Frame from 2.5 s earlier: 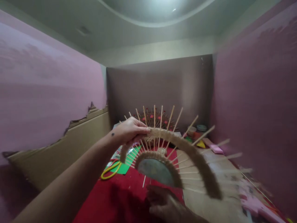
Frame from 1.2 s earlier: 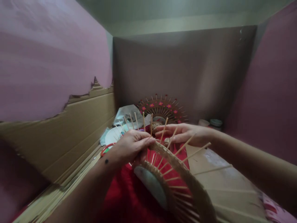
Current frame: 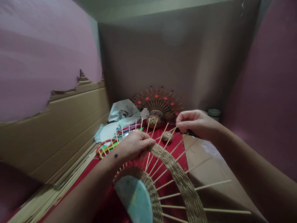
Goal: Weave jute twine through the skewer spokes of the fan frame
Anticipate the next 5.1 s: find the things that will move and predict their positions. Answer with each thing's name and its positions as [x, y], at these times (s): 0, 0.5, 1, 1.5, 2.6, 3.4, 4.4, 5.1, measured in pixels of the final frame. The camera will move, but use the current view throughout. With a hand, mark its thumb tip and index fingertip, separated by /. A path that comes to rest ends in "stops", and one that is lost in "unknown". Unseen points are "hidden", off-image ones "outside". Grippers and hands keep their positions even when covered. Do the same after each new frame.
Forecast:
woven skewer fan frame: [151, 173] [149, 174] [149, 177] [152, 181] [159, 178] [159, 178] [160, 180] [161, 183]
jute twine strand: [166, 133] [166, 143] [170, 157] [184, 164] [186, 146] [183, 154] [178, 158] [189, 161]
left hand: [156, 142]/[149, 151] [155, 141]/[149, 152] [153, 142]/[151, 148] [172, 162]/[174, 167] [168, 153]/[163, 160] [167, 153]/[164, 160] [174, 148]/[172, 141] [173, 157]/[177, 135]
right hand: [177, 126]/[179, 128] [179, 148]/[171, 146] [181, 166]/[172, 163] [181, 167]/[174, 168] [201, 134]/[205, 139] [198, 170]/[194, 169] [195, 174]/[174, 164] [207, 163]/[204, 164]

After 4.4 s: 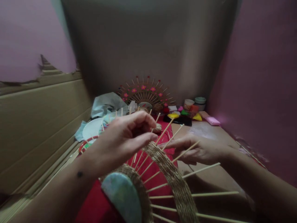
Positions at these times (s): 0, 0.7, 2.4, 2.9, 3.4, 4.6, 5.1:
woven skewer fan frame: [142, 170] [144, 172] [143, 170] [141, 164] [143, 164] [131, 157] [136, 151]
jute twine strand: [163, 146] [173, 147] [193, 149] [176, 153] [177, 154] [187, 162] hidden
left hand: [155, 136]/[155, 129] [156, 145]/[161, 123] [155, 140]/[158, 124] [154, 132]/[155, 124] [152, 138]/[155, 122] [112, 98]/[115, 91] [188, 194]/[195, 195]
right hand: [179, 159]/[160, 153] [189, 147]/[187, 148] [225, 155]/[217, 157] [183, 158]/[176, 156] [182, 157]/[174, 156] [172, 153]/[164, 151] unknown

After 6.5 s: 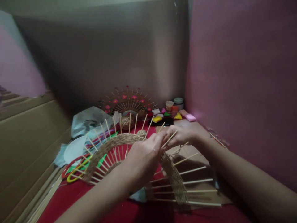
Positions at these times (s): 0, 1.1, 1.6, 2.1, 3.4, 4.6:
woven skewer fan frame: [135, 162] [128, 153] [125, 152] [124, 150] [126, 150] [115, 149]
jute twine strand: [174, 152] [160, 130] [163, 129] [158, 134] [159, 143] [164, 132]
left hand: [162, 150]/[168, 137] [145, 134]/[143, 141] [143, 134]/[141, 138] [141, 133]/[140, 137] [146, 135]/[148, 128] [148, 135]/[146, 139]
right hand: [166, 152]/[159, 150] [174, 128]/[172, 129] [180, 127]/[176, 126] [170, 136]/[161, 134] [164, 147]/[156, 143] [179, 126]/[179, 126]

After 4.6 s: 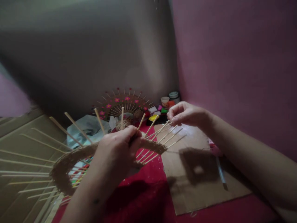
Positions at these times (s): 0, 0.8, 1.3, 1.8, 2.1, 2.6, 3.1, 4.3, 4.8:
woven skewer fan frame: [104, 160] [103, 160] [97, 161] [91, 159] [96, 145] [98, 147] [83, 158] [91, 148] [82, 148]
jute twine strand: [158, 131] [160, 128] [157, 136] [162, 147] [157, 146] [156, 148] [157, 153] [161, 122] [157, 129]
left hand: [141, 138]/[140, 142] [139, 136]/[137, 142] [136, 139]/[136, 144] [126, 131]/[126, 133] [125, 121]/[127, 120] [124, 120]/[127, 113] [142, 134]/[156, 111] [142, 127]/[146, 100] [137, 123]/[137, 99]
right hand: [173, 123]/[173, 122] [182, 121]/[182, 122] [165, 136]/[167, 135] [159, 145]/[153, 139] [149, 137]/[145, 136] [147, 135]/[152, 141] [147, 136]/[148, 144] [175, 113]/[174, 115] [165, 133]/[164, 130]

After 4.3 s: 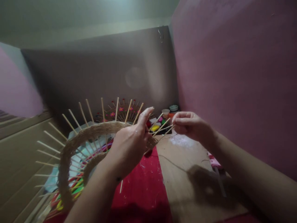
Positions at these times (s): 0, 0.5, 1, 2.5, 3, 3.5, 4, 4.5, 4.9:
woven skewer fan frame: [100, 147] [94, 146] [96, 148] [122, 151] [119, 142] [122, 142] [121, 144] [114, 138] [116, 136]
jute twine strand: [163, 129] [159, 136] [157, 147] [173, 170] [174, 172] [174, 170] [171, 171] [168, 172] [168, 171]
left hand: [146, 133]/[151, 109] [142, 129]/[144, 107] [146, 131]/[146, 105] [131, 164]/[137, 167] [133, 167]/[132, 166] unknown
right hand: [176, 122]/[175, 123] [167, 140]/[165, 137] [157, 152]/[150, 143] [162, 142]/[165, 144] [163, 144]/[167, 146] [162, 147]/[166, 146] [161, 146]/[167, 147] [159, 143]/[163, 151] [159, 143]/[162, 153]

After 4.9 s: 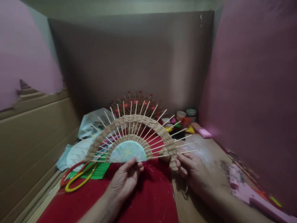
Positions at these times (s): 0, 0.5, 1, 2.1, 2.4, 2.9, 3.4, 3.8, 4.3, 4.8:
woven skewer fan frame: [131, 132] [135, 137] [136, 138] [137, 141] [136, 143] [135, 144] [134, 148] [133, 151] stops
jute twine strand: [185, 190] [187, 188] [185, 170] [194, 159] [189, 155] [182, 155] [182, 157] [181, 166] [178, 166] [176, 170]
left hand: [136, 161]/[135, 158] [147, 160]/[149, 159] unknown
right hand: [177, 152]/[178, 164] [177, 154]/[177, 164] [180, 157]/[181, 164] [202, 150]/[206, 157] [193, 150]/[196, 153] [188, 155]/[189, 155] [190, 151]/[195, 155] [185, 158]/[188, 158] [179, 158]/[182, 157] [177, 161]/[177, 158]

